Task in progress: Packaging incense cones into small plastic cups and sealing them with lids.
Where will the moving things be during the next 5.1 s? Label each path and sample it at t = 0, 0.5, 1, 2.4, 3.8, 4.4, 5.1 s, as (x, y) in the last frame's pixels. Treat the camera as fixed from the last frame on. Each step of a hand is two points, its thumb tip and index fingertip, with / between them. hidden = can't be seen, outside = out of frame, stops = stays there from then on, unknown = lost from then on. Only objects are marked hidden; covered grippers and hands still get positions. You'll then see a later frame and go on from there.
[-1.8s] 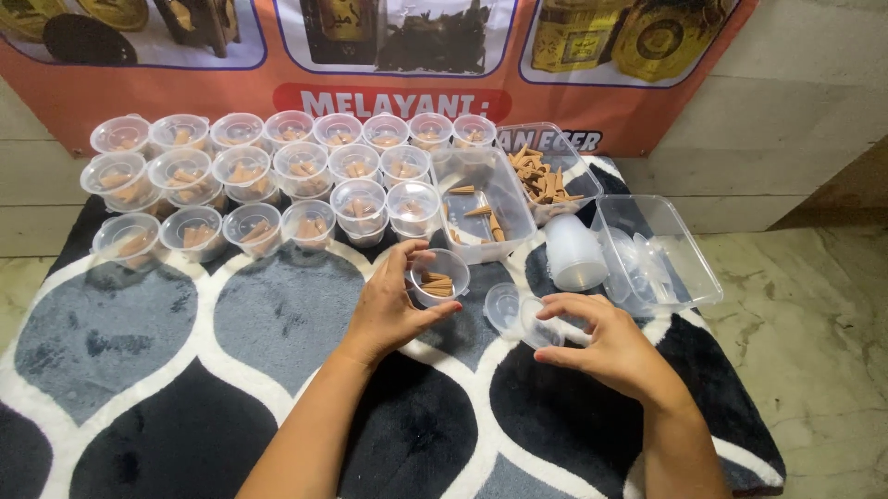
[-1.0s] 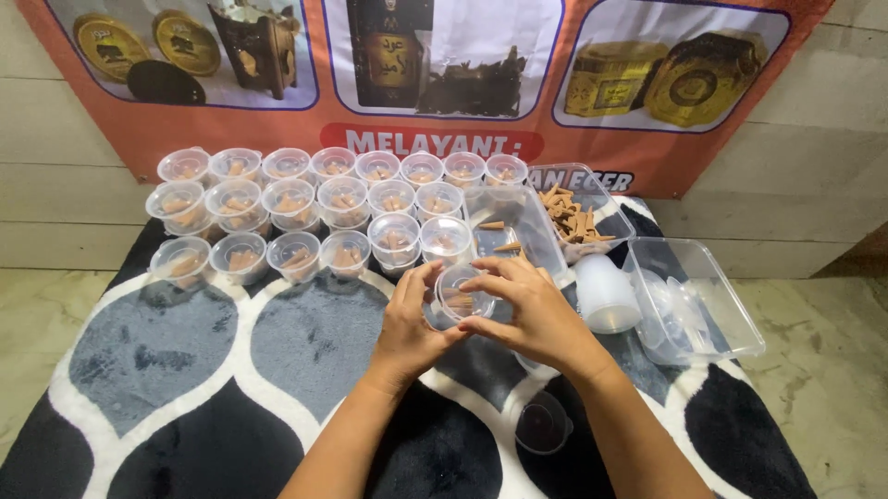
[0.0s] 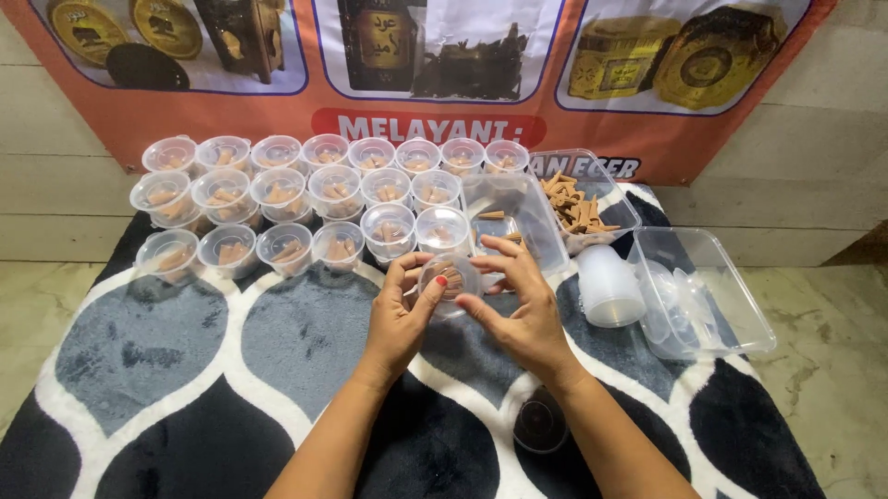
small clear plastic cup of incense cones: (448, 286) (457, 291) (458, 295) (460, 293) (463, 285) (462, 296) (464, 295)
round clear plastic lid: (450, 281) (459, 286) (460, 289) (461, 289) (465, 281) (462, 292) (466, 291)
left hand: (441, 280)/(432, 259) (453, 287)/(443, 260) (455, 288)/(446, 264) (447, 294)/(439, 268) (450, 296)/(432, 264) (450, 291)/(445, 267) (450, 289)/(446, 272)
right hand: (458, 300)/(472, 263) (467, 284)/(466, 262) (463, 285)/(467, 268) (484, 282)/(486, 272) (473, 280)/(488, 268) (471, 286)/(482, 274) (478, 282)/(491, 273)

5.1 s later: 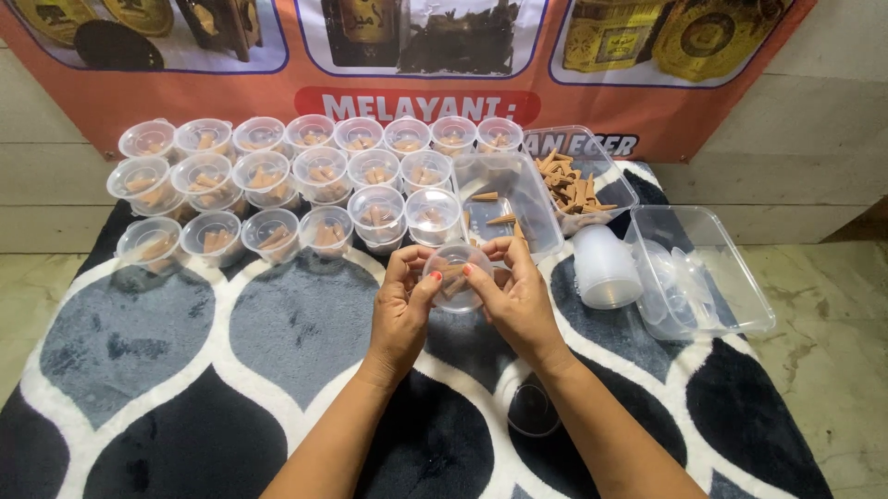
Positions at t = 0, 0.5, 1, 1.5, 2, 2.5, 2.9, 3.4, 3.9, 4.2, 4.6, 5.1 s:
left hand: (440, 274)/(436, 257) (449, 285)/(428, 249) (444, 282)/(433, 260) (452, 288)/(428, 254) (450, 290)/(427, 257) (444, 278)/(433, 254) (446, 281)/(429, 250) (448, 282)/(429, 256) (450, 285)/(426, 251) (447, 282)/(432, 253) (458, 293)/(431, 254) (443, 277)/(434, 253)

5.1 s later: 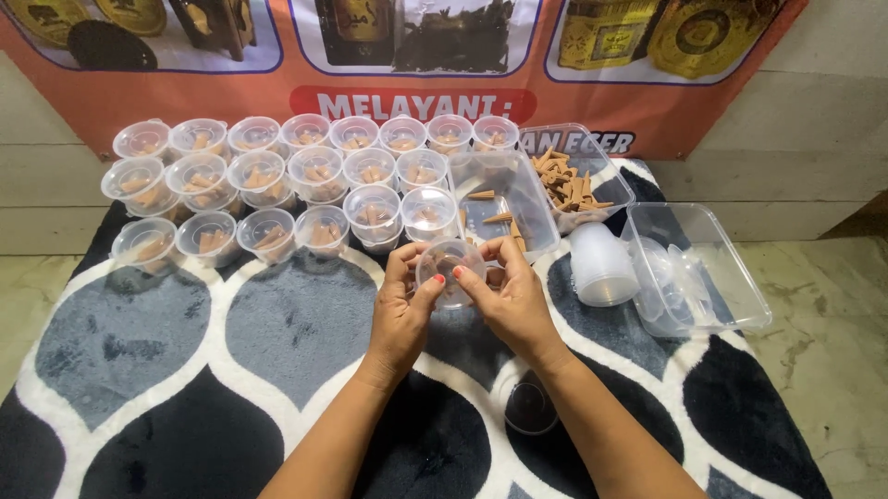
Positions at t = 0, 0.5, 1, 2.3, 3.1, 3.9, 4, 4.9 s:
right hand: (458, 269)/(475, 259) (468, 260)/(476, 253) (462, 264)/(477, 260) (470, 257)/(478, 254) (466, 264)/(479, 255) (465, 257)/(471, 251) (461, 255)/(470, 250) (471, 253)/(472, 274)

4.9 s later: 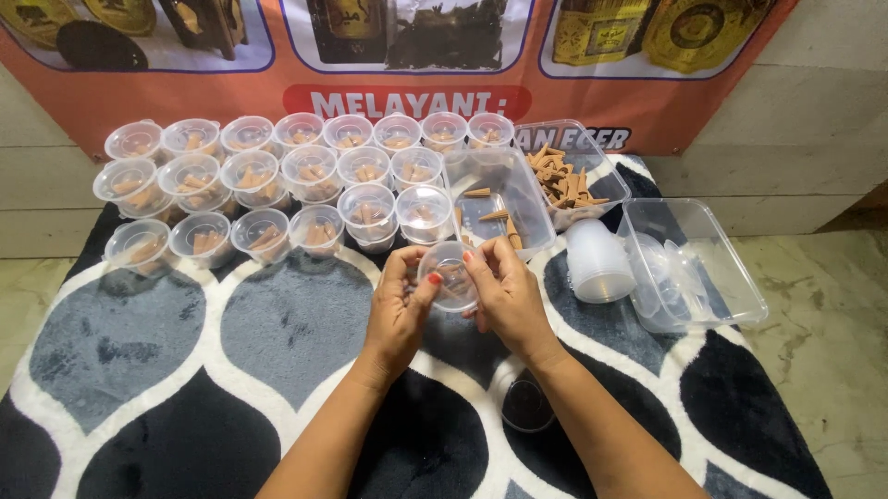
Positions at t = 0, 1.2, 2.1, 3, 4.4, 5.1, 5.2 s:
small clear plastic cup of incense cones: (450, 279) (300, 222) (309, 212) stops
round clear plastic lid: (450, 274) (300, 213) (307, 206) stops
small clear plastic cup: hidden hidden hidden (595, 306) (466, 313) (446, 285) (441, 283)
left hand: (440, 276)/(434, 255) (317, 242)/(260, 224) (297, 260)/(259, 221) (398, 268)/(346, 227) (471, 347)/(464, 293) (462, 318)/(441, 262) (464, 313)/(438, 256)
right hand: (467, 251)/(469, 272) (439, 273)/(442, 287) (615, 269)/(615, 270) (614, 279)/(603, 284) (480, 250)/(474, 239) (466, 276)/(449, 280) (453, 292)/(445, 291)

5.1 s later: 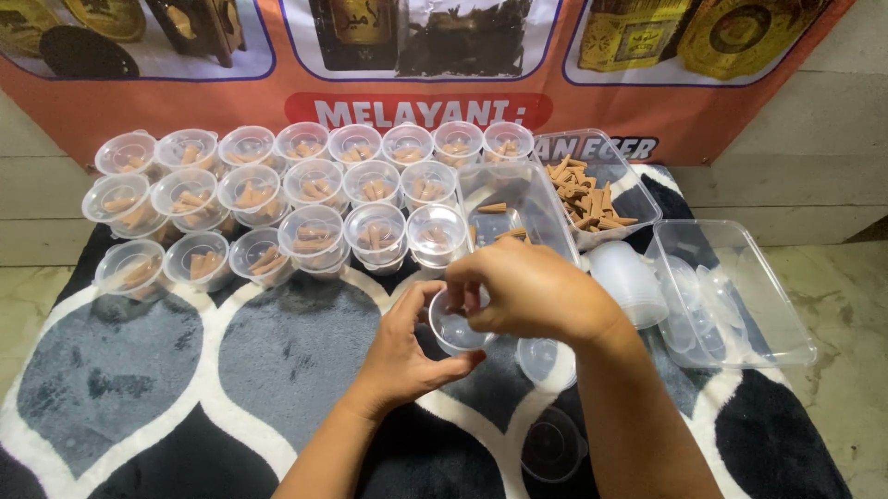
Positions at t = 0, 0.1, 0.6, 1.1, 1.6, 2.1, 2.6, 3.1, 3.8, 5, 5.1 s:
brown incense cone: (512, 233) (512, 233) (508, 234) (504, 236) (479, 244) (465, 276) (451, 308) (452, 309) hidden hidden hidden
brown incense cone: (534, 269) (534, 269) (534, 269) (534, 269) (534, 269) (534, 269) (534, 269) (498, 288) (440, 318) hidden hidden
right hand: (484, 314)/(465, 317) (469, 329)/(460, 326) (491, 251)/(481, 254) (529, 238)/(527, 245) (507, 248)/(505, 272) (467, 320)/(470, 321) (541, 249)/(529, 258) (525, 260)/(518, 270) (451, 316)/(446, 321) (485, 268)/(484, 255) (489, 267)/(485, 265)

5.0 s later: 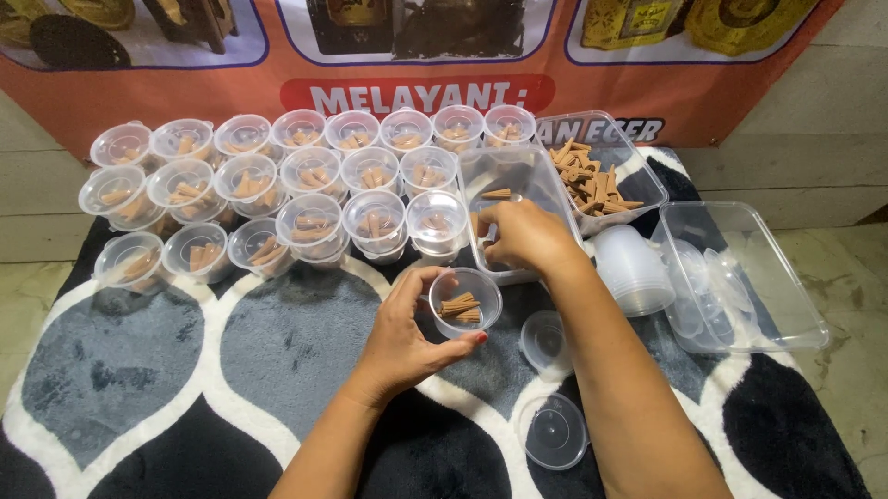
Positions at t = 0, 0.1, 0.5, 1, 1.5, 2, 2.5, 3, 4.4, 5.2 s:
round clear plastic lid: (554, 431) (554, 431) (554, 431) (554, 431) (554, 431) (554, 431) (554, 431) (554, 431) (550, 439) (437, 291)
small clear plastic cup: (465, 302) (466, 302) (465, 302) (458, 306) (463, 302) (464, 301) (465, 301) (464, 301) (466, 308) (429, 285)
brown incense cone: (487, 245) (490, 243) (499, 225) (453, 293) hidden hidden hidden hidden hidden hidden
brown incense cone: (475, 222) (475, 222) (475, 222) (475, 222) (480, 230) (484, 238) (489, 246) (491, 235) hidden hidden
left hand: (483, 335)/(450, 270) (484, 335)/(450, 271) (484, 334)/(450, 271) (479, 336)/(448, 279) (480, 335)/(447, 274) (481, 333)/(448, 271) (482, 335)/(449, 271) (482, 335)/(449, 270) (480, 344)/(456, 283) (457, 310)/(410, 258)
right hand: (488, 255)/(486, 243) (492, 254)/(488, 252) (509, 235)/(502, 227) (465, 312)/(452, 308) (495, 229)/(478, 231) (506, 236)/(474, 216) (498, 249)/(490, 230) (507, 243)/(511, 239) (532, 465)/(557, 410) (443, 320)/(436, 274)

